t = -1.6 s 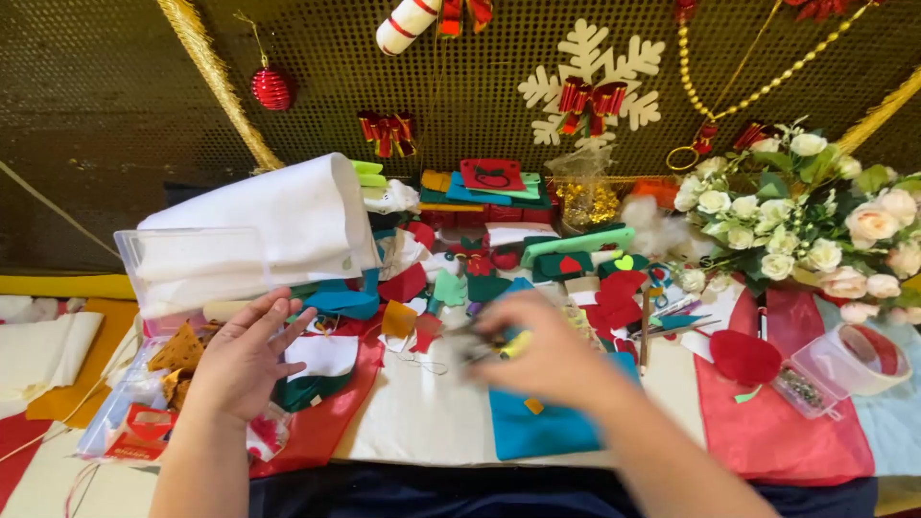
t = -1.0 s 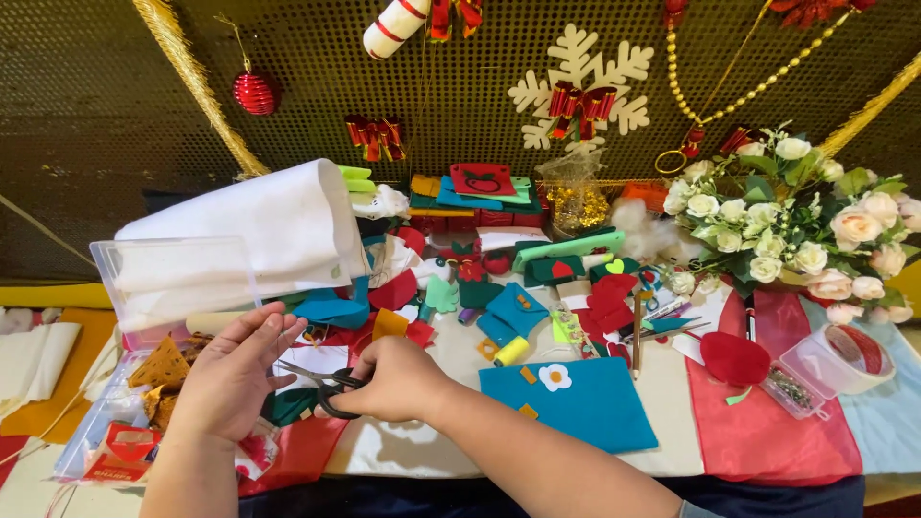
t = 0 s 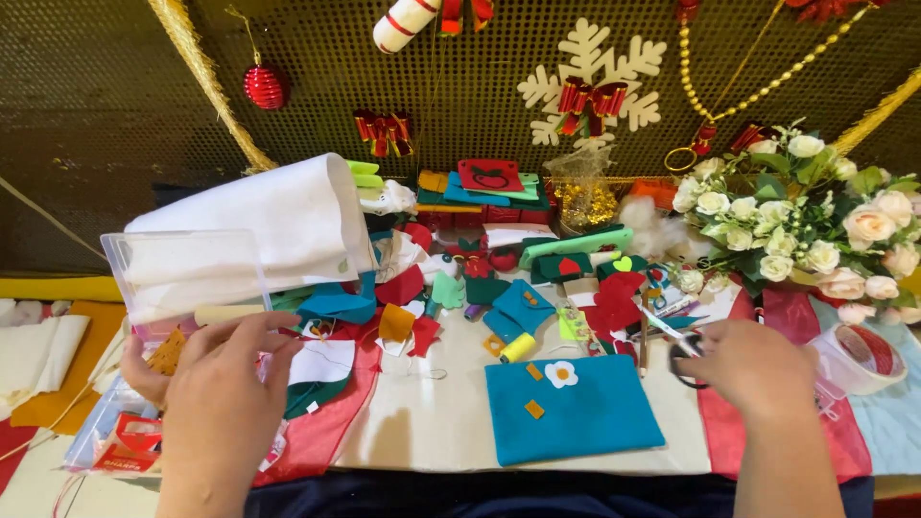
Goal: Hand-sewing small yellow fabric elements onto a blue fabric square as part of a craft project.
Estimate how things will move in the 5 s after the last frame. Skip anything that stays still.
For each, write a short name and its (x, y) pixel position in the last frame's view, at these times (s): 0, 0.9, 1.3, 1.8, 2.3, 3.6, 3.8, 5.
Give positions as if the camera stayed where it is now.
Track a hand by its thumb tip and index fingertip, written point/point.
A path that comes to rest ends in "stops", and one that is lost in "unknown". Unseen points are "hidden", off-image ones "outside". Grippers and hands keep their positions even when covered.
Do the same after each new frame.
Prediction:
black-handled scissors: (681, 347) outside stops
black thread: hidden hidden (560, 432) (540, 416) (547, 411) (550, 417) (551, 412) hidden
left hand: (294, 349)/(294, 324) (555, 417)/(545, 424) (553, 436)/(538, 399) (535, 427)/(537, 436) (537, 425)/(535, 440) (539, 438)/(531, 456) (537, 443)/(533, 458) unknown
right hand: (681, 365)/(711, 376) (583, 422)/(550, 395) (587, 415)/(573, 425) (562, 394)/(549, 400) (571, 384)/(557, 395) (580, 371)/(573, 395) (575, 372)/(566, 392) unknown

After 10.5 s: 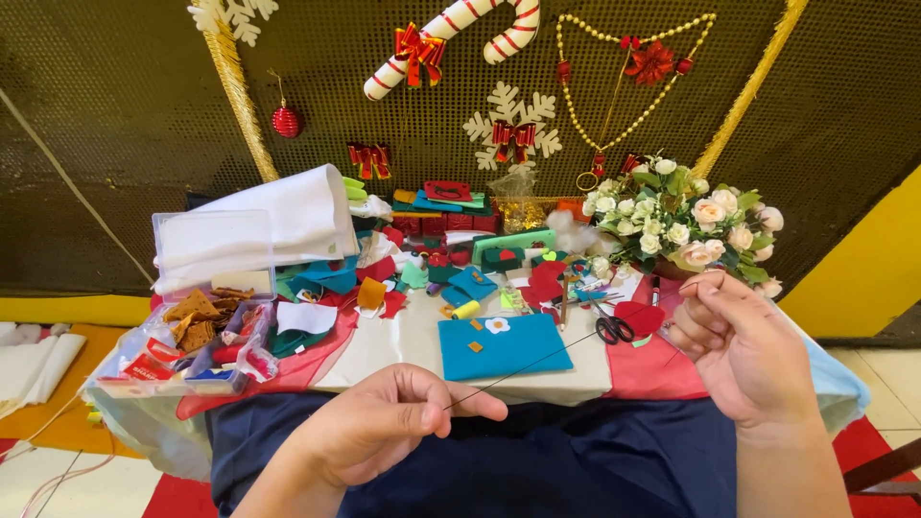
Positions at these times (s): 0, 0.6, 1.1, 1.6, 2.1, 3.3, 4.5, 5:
black thread: (554, 353) (500, 358) (457, 363) (500, 373) (537, 383) (539, 355) (591, 370) (642, 397)
sewing needle: hidden hidden hidden hidden (639, 352) (647, 341) (746, 333) hidden
left hand: (444, 415)/(440, 433) (369, 319)/(387, 332) (359, 296)/(372, 283) (414, 370)/(428, 379) (453, 419)/(439, 419) (434, 376)/(411, 378) (429, 408)/(432, 415) (470, 437)/(468, 441)
right hand: (702, 289)/(691, 296) (635, 345)/(622, 352) (593, 470)/(593, 494) (624, 422)/(616, 445) (648, 353)/(635, 371) (663, 339)/(645, 349) (768, 329)/(768, 329) (870, 317)/(870, 338)

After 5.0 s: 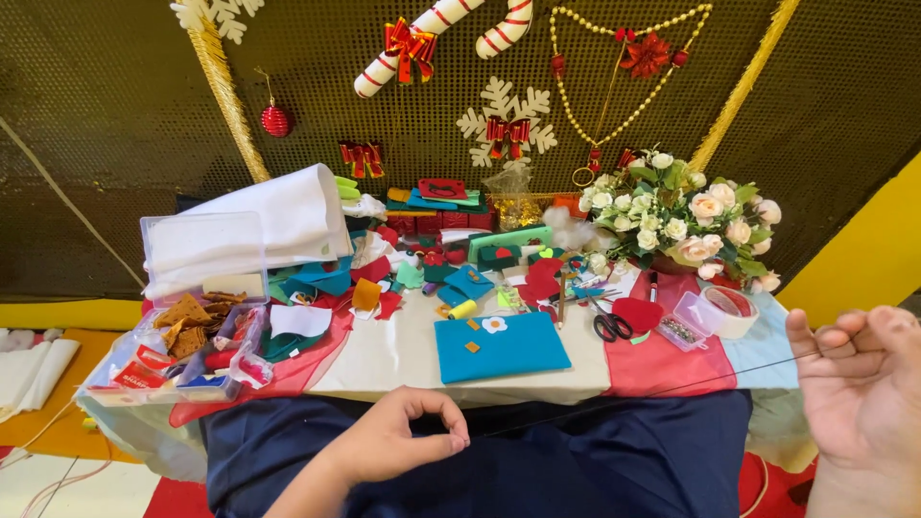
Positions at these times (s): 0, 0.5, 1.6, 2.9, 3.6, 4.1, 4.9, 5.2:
black thread: (640, 397) hidden hidden (495, 367) (496, 397) (487, 350) hidden hidden
sewing needle: hidden hidden hidden hidden hidden (614, 371) (568, 413) (546, 432)
left hand: (467, 441)/(464, 445) (349, 444)/(354, 432) (573, 432)/(580, 391) (427, 345)/(428, 328) (419, 359)/(407, 351) (357, 332)/(361, 314) (455, 379)/(380, 347) (506, 394)/(455, 355)
right hand: (872, 313)/(872, 334) (664, 349)/(661, 348) (600, 385)/(615, 379) (629, 364)/(641, 376) (574, 394)/(581, 403) (626, 370)/(619, 373) (561, 449)/(572, 463) (604, 348)/(611, 349)

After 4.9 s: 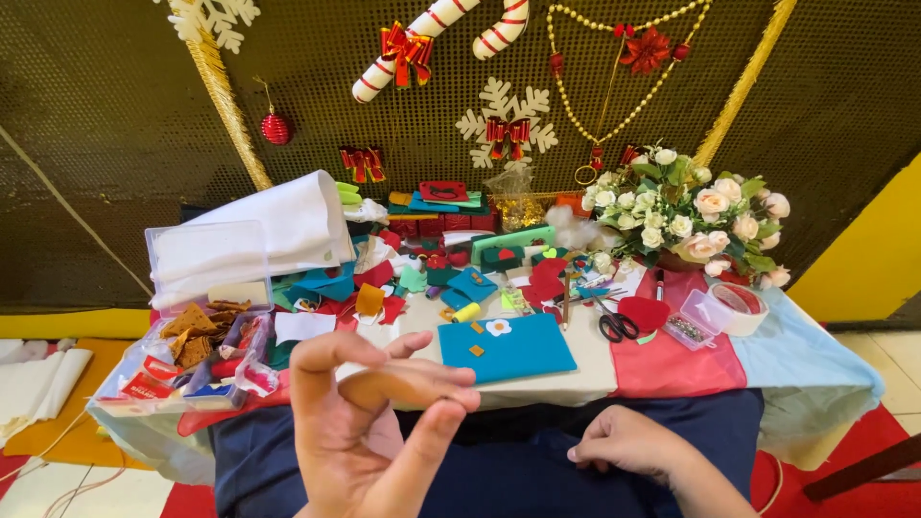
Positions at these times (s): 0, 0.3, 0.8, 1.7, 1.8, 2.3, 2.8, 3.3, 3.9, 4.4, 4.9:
black-handled scissors: (616, 322) (616, 322) (619, 325) (647, 486) (647, 484) (648, 494) (651, 495) (651, 499) (653, 488) (648, 496) (638, 472)
black thread: hidden hidden (524, 438) (559, 465) (556, 463) (552, 470) (553, 471) (554, 479) (548, 476) (549, 479) (548, 491)
sewing needle: (569, 426) (546, 448) hidden hidden hidden hidden hidden hidden hidden hidden hidden
left hand: (451, 395)/(373, 363) (505, 408)/(452, 369) (540, 438)/(474, 397) (555, 472)/(483, 446) (555, 469)/(482, 444) (554, 471)/(481, 446) (555, 473)/(487, 447) (555, 482)/(486, 450) (552, 479)/(485, 447) (552, 484)/(490, 449) (549, 486)/(487, 449)
right hand: (569, 453)/(580, 467) (611, 348)/(618, 350) (617, 341)/(647, 337) outside/(673, 493) outside/(684, 509) outside/(692, 499) outside/(688, 501) outside/(692, 502) outside/(690, 490) outside/(680, 493) (662, 508)/(674, 482)

